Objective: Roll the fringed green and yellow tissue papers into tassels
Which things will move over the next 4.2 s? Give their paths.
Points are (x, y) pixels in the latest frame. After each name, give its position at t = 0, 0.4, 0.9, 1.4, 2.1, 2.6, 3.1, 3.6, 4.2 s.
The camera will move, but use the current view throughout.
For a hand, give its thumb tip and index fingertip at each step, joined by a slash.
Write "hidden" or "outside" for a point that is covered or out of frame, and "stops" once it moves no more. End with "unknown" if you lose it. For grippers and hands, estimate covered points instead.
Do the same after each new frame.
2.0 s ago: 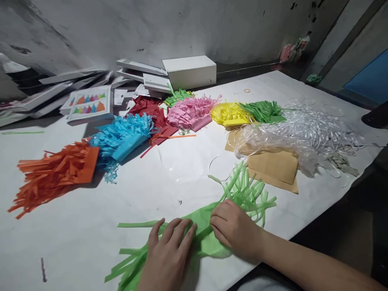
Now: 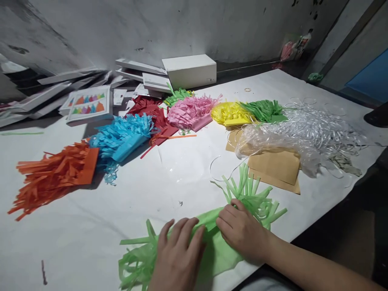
light green fringed tissue paper: (208, 221) (206, 224) (199, 227) (205, 233) (207, 230) (207, 233) (208, 229) (205, 231) (212, 229)
left hand: (191, 237)/(198, 231) (186, 237)/(190, 236) (187, 231)/(188, 236) (195, 246)/(203, 238) (192, 233)/(189, 242) (190, 241)/(199, 241) (191, 231)/(190, 239) (196, 237)/(203, 236) (193, 232)/(199, 237)
right hand: (223, 223)/(222, 231) (226, 215)/(226, 223) (211, 225)/(212, 231) (213, 234)/(216, 239) (223, 218)/(220, 224) (222, 229)/(223, 238) (225, 216)/(223, 224) (211, 230)/(214, 237) (228, 220)/(226, 227)

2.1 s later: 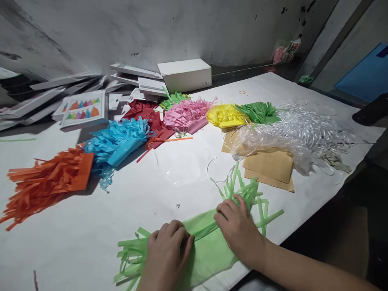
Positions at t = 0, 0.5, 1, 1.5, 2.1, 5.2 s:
left hand: (189, 235)/(187, 244) (187, 242)/(197, 242) (188, 233)/(188, 241) (193, 238)/(200, 237) (190, 234)/(196, 239) unknown
right hand: (220, 218)/(217, 225) (219, 229)/(220, 238) (222, 216)/(220, 224) (208, 230)/(211, 237) (225, 220)/(223, 227) unknown

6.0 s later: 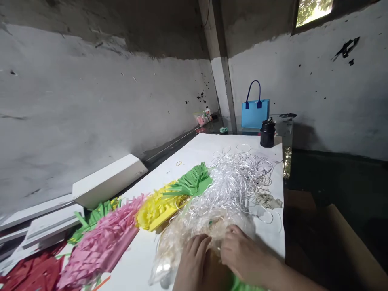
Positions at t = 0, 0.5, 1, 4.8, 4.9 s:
clear plastic bag: (200, 232) (202, 229) (207, 232) (206, 252) (206, 252)
left hand: (207, 254)/(213, 248) (203, 239)/(209, 243) (208, 229)/(207, 233) outside outside
right hand: (226, 260)/(226, 264) (226, 244)/(224, 252) (229, 265)/(227, 269) outside outside

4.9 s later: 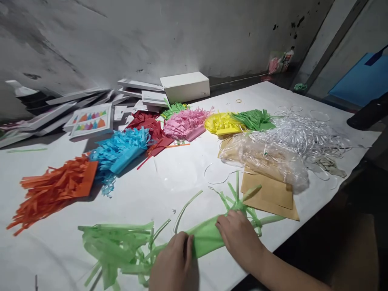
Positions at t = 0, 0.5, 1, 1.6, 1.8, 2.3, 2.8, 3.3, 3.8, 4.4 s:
light green fringed tissue paper: (205, 237) (208, 233) (208, 236) (207, 234) (207, 233) (202, 234) (209, 242) (210, 238) (202, 244) (213, 237)
left hand: (188, 239)/(189, 250) (186, 235)/(188, 245) (200, 250)/(200, 236) (188, 246)/(192, 247) (188, 233)/(188, 244) (192, 236)/(191, 232) (192, 251)/(198, 253) (187, 246)/(199, 243) (194, 245)/(202, 248) (192, 240)/(200, 242)
right hand: (221, 221)/(221, 231) (225, 213)/(218, 211) (220, 239)/(220, 247) (228, 228)/(227, 237) (222, 219)/(224, 224) (217, 231)/(215, 240) (226, 235)/(225, 244) (226, 227)/(221, 233) (208, 242)/(210, 250) (228, 227)/(225, 232)

